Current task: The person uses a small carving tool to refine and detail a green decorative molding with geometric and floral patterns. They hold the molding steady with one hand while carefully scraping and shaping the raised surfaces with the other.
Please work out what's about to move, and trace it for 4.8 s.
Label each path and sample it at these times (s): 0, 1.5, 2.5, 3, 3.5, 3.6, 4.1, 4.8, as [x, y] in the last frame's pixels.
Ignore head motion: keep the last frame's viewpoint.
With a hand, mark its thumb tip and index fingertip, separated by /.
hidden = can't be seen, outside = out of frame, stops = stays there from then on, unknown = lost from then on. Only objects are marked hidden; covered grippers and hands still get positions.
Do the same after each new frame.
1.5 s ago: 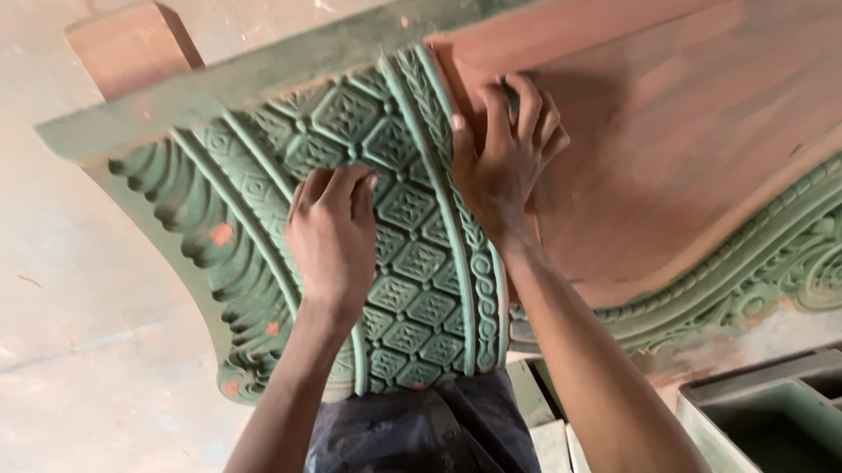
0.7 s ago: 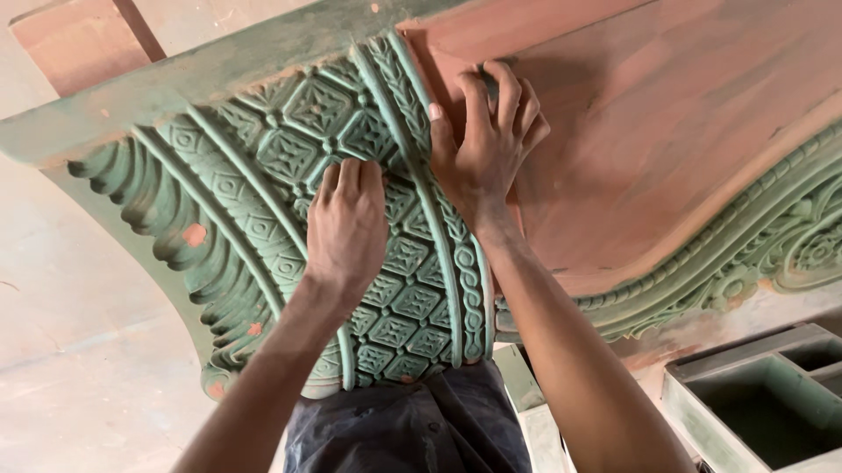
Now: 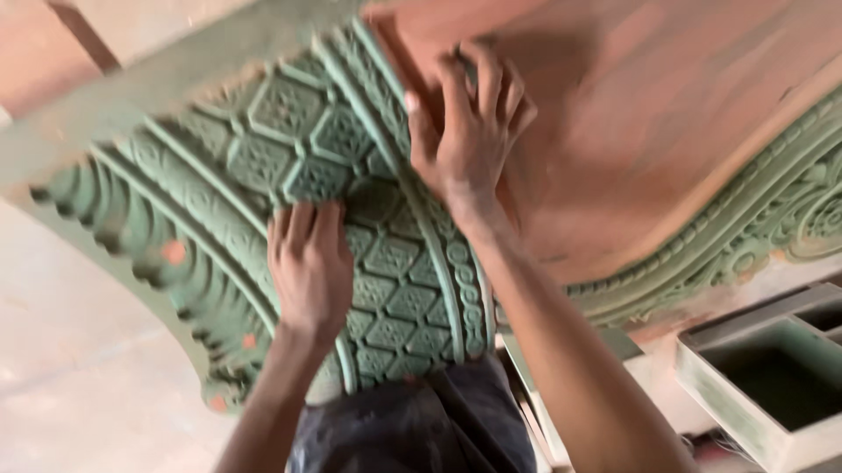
left hand: [330, 211]/[335, 200] [339, 210]/[334, 200] [341, 211]/[336, 206] [344, 201]/[342, 195] [335, 229]/[340, 205] [334, 229]/[339, 210] [354, 202]/[358, 186] [315, 256]/[317, 259]

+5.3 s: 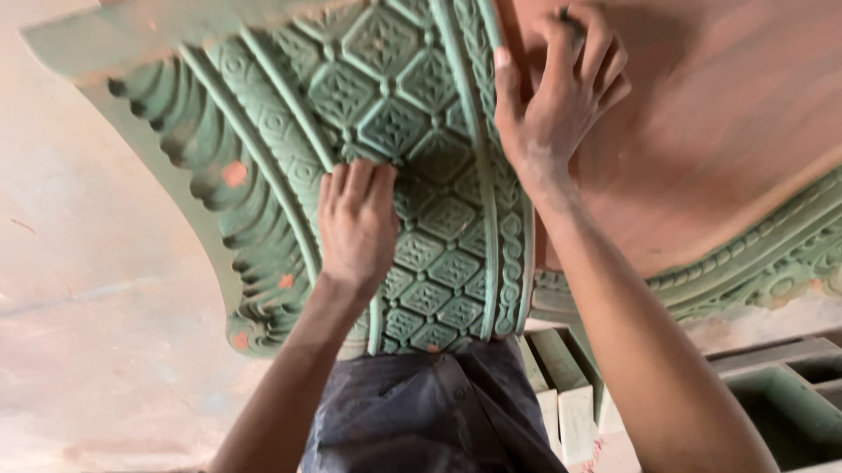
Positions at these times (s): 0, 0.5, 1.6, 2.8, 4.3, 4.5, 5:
small gray-green scraping tool: hidden [372, 199] [387, 234] [357, 184] [365, 179] [371, 167] [363, 183]
left hand: [377, 188]/[386, 172] [371, 199]/[365, 200] [347, 244]/[356, 221] [287, 196]/[233, 179] [315, 185]/[235, 171] [315, 183]/[234, 169] [319, 183]/[242, 167]
right hand: [499, 51]/[539, 25] [504, 54]/[541, 15] [394, 212]/[377, 190] [372, 180]/[350, 186] [380, 164]/[363, 168] [382, 156]/[368, 164] [380, 180]/[368, 184]

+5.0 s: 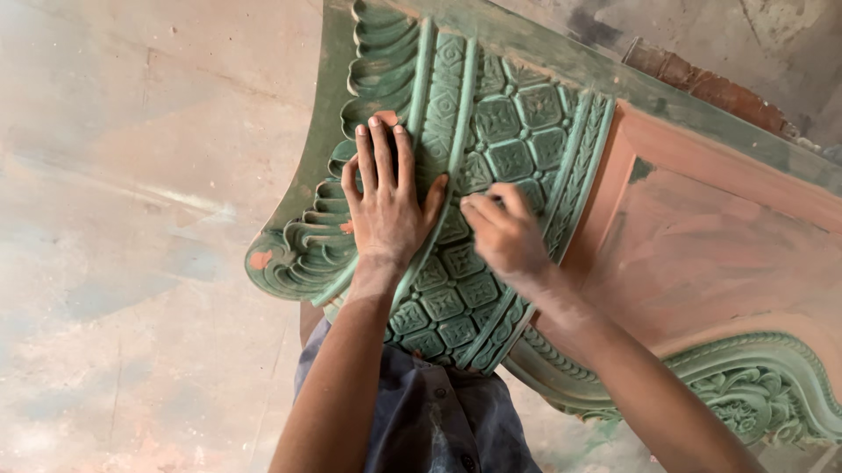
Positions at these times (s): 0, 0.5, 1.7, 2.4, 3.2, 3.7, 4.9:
small gray-green scraping tool: [463, 198] [494, 177] [505, 205] [510, 212] [503, 182] [516, 176] [498, 190]
right hand: [478, 204]/[467, 201] [500, 183]/[499, 175] [507, 208]/[506, 203] [511, 211]/[511, 207] [509, 173]/[511, 174] [516, 168]/[514, 171] [500, 196]/[509, 199]

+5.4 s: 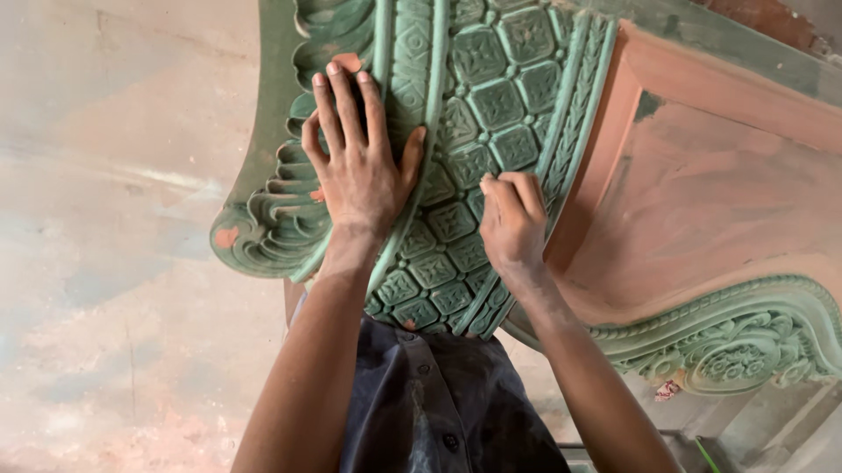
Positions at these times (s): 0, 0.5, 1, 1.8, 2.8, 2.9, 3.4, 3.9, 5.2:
small gray-green scraping tool: [485, 179] [514, 204] [457, 187] [450, 168] [457, 177] [459, 183] [442, 146] [456, 155] [462, 195]
right hand: [483, 177]/[483, 179] [515, 203]/[518, 192] [454, 185]/[460, 191] [451, 180]/[455, 182] [459, 180]/[467, 184] [459, 177]/[465, 182] [446, 154]/[447, 150] [459, 156]/[462, 156] [463, 194]/[469, 191]

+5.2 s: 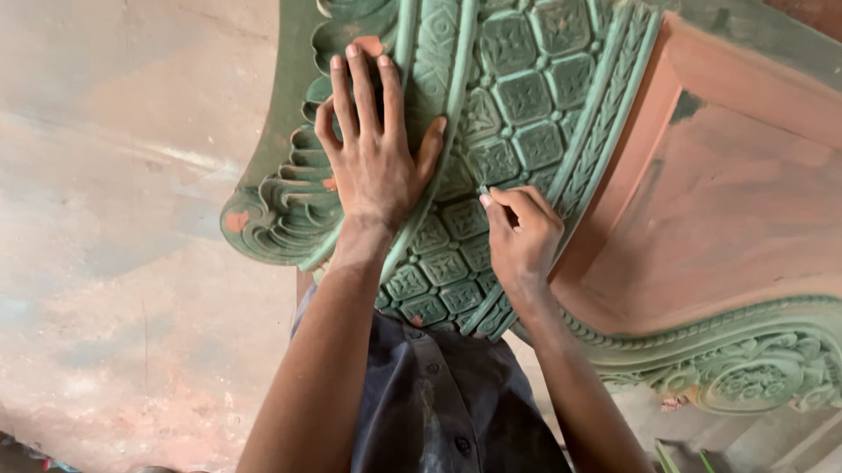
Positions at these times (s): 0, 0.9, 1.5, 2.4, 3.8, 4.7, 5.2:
small gray-green scraping tool: [483, 192] [474, 176] [505, 176] [474, 184] [494, 179] [476, 173] [462, 179]
left hand: [439, 115]/[378, 53] [436, 110]/[380, 51] [437, 110]/[380, 49] [435, 104]/[376, 41] [434, 161]/[488, 142] [448, 142]/[489, 130] [443, 139]/[487, 129]
right hand: [484, 190]/[490, 188] [475, 175]/[476, 173] [509, 177]/[513, 169] [468, 186]/[479, 186] [496, 183]/[484, 199] [479, 173]/[466, 190] [478, 175]/[467, 181]

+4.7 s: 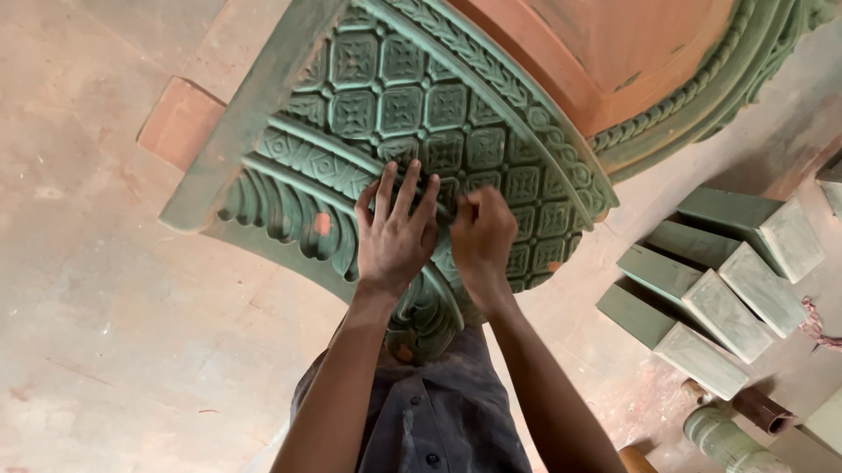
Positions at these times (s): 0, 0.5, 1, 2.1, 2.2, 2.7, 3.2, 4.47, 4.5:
small gray-green scraping tool: [463, 194] [462, 207] [461, 219] [459, 210] [468, 218] [475, 169] [491, 167] [477, 180] [477, 181]
left hand: [428, 208]/[434, 174] [425, 210]/[432, 175] [425, 211]/[434, 176] [423, 212]/[430, 179] [421, 211]/[430, 178] [427, 212]/[434, 180] [428, 211]/[432, 180] [457, 213]/[422, 187] [457, 213]/[421, 187]
right hand: [465, 191]/[471, 209] [466, 193]/[466, 203] [466, 219]/[468, 223] [469, 218]/[466, 219] [470, 216]/[470, 218] [481, 170]/[481, 167] [497, 172]/[492, 167] [477, 181]/[470, 177] [477, 180]/[470, 176]

